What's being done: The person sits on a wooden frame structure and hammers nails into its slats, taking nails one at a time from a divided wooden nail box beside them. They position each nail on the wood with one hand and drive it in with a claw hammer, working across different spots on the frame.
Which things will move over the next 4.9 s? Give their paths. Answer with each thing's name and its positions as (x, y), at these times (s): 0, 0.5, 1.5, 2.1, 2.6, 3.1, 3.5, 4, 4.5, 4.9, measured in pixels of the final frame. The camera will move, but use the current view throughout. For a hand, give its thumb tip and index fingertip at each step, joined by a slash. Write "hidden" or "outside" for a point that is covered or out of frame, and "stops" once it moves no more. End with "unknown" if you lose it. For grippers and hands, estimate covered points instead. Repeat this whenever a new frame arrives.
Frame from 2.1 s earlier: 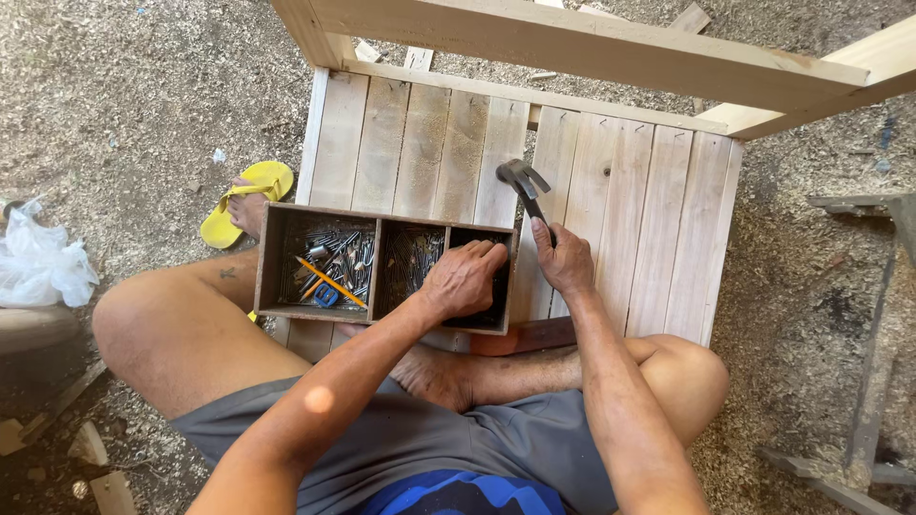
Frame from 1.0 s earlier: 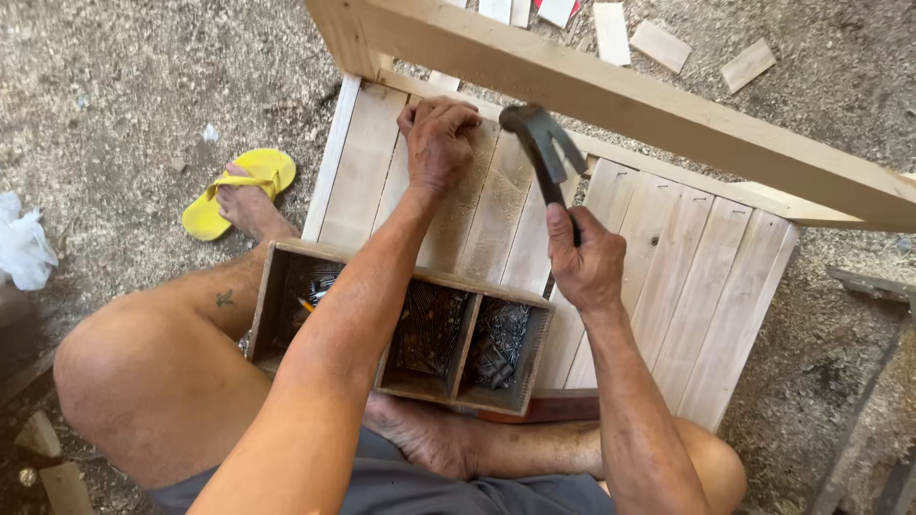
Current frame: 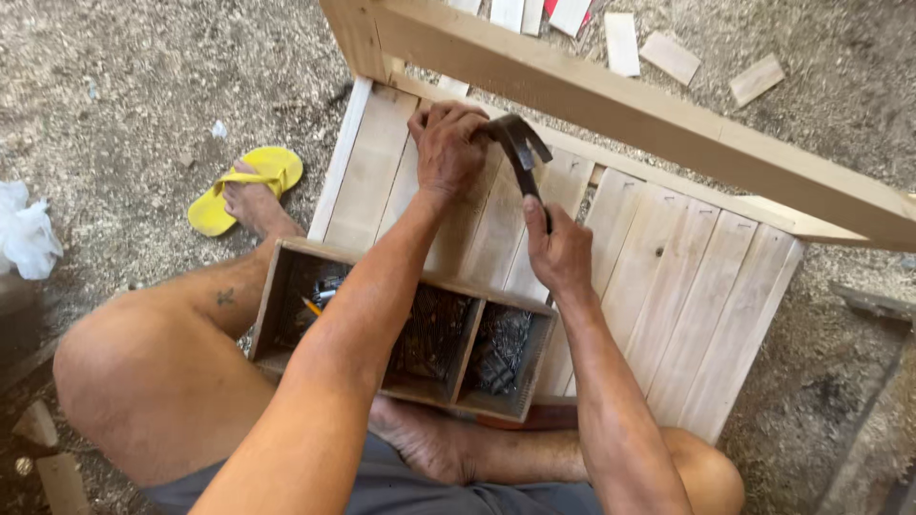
claw hammer: (524, 167) (614, 266) (590, 268) (539, 249) (464, 162) (462, 151) (530, 139) (472, 132) (484, 137) (490, 125)
reddish-brown chisel-like tool with gray end: (535, 415) (535, 415) (531, 267) (370, 97) (392, 102) (394, 103) (387, 107) (378, 119) (384, 119) (386, 123)
left hand: (485, 131)/(489, 127) (569, 262)/(580, 257) (561, 259)/(564, 242) (402, 94)/(397, 84) (427, 100)/(418, 88) (418, 108)/(414, 95) (416, 117)/(410, 105) (405, 128)/(399, 109) stops
right hand: (534, 221)/(539, 248) (609, 287)/(613, 313) (599, 307)/(597, 327) (543, 288)/(548, 303) (479, 227)/(485, 253) (486, 229)/(485, 262) (537, 213)/(525, 238) (497, 180)/(514, 217) (504, 180)/(515, 200) (508, 165)/(520, 203)

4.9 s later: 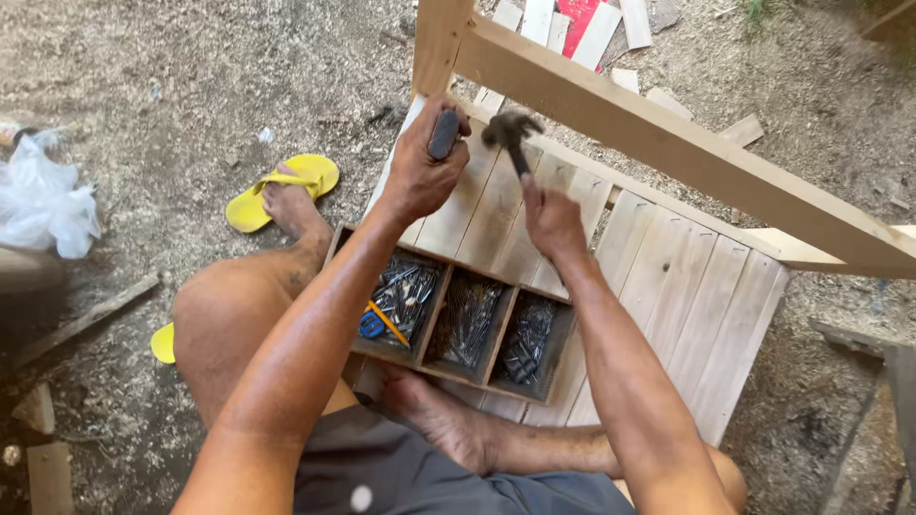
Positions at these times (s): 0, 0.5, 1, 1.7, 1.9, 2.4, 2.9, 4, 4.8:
claw hammer: (517, 152) (509, 158) (588, 188) (512, 220) (517, 234) (580, 178) (549, 171) (601, 253) (602, 270)
reddish-brown chisel-like tool with gray end: (444, 136) (443, 143) (489, 141) (486, 143) (481, 147) (496, 166) (497, 166) (505, 163) (531, 190)
left hand: (459, 142)/(459, 124) (463, 146)/(465, 125) (504, 154)/(506, 139) (504, 174)/(500, 154) (505, 172)/(497, 155) (504, 175)/(510, 158) (507, 176)/(512, 152) (527, 174)/(535, 160) (555, 201)/(549, 177)
right hand: (531, 187)/(538, 222) (523, 192)/(538, 232) (586, 222)/(582, 258) (536, 274)/(537, 281) (549, 272)/(538, 284) (581, 218)/(566, 234) (559, 200)/(557, 228) (610, 281)/(598, 318) (613, 308)/(594, 304)

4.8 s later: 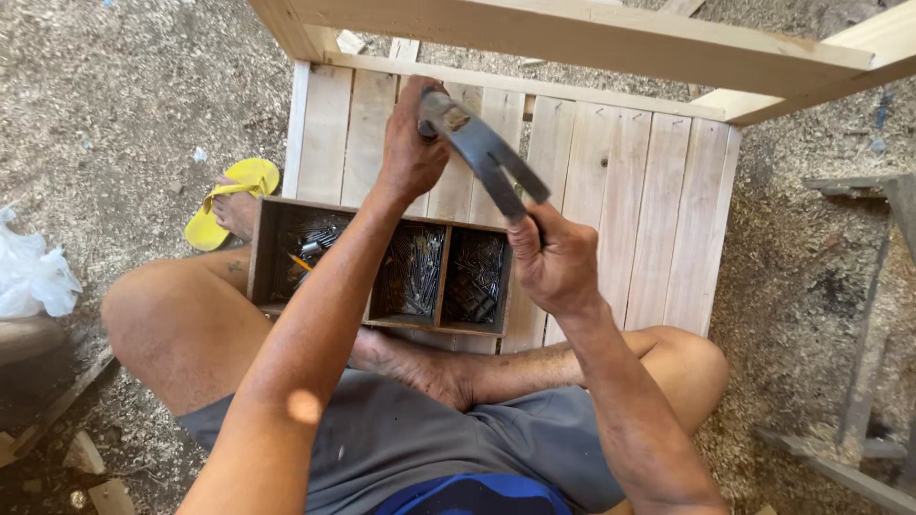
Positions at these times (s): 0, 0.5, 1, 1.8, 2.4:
claw hammer: (491, 172) (449, 171) (541, 126) (489, 109) (510, 152)
reddish-brown chisel-like tool with gray end: (428, 120) (415, 106) (428, 121) stops
left hand: (457, 124)/(440, 100) (449, 134)/(433, 109) (438, 130)/(437, 104) (439, 130)/(437, 103) (460, 128)/(453, 103)
right hand: (503, 204)/(503, 211) (467, 206)/(489, 227) (535, 174)/(525, 197) (502, 140)/(511, 168) (519, 179)/(530, 221)

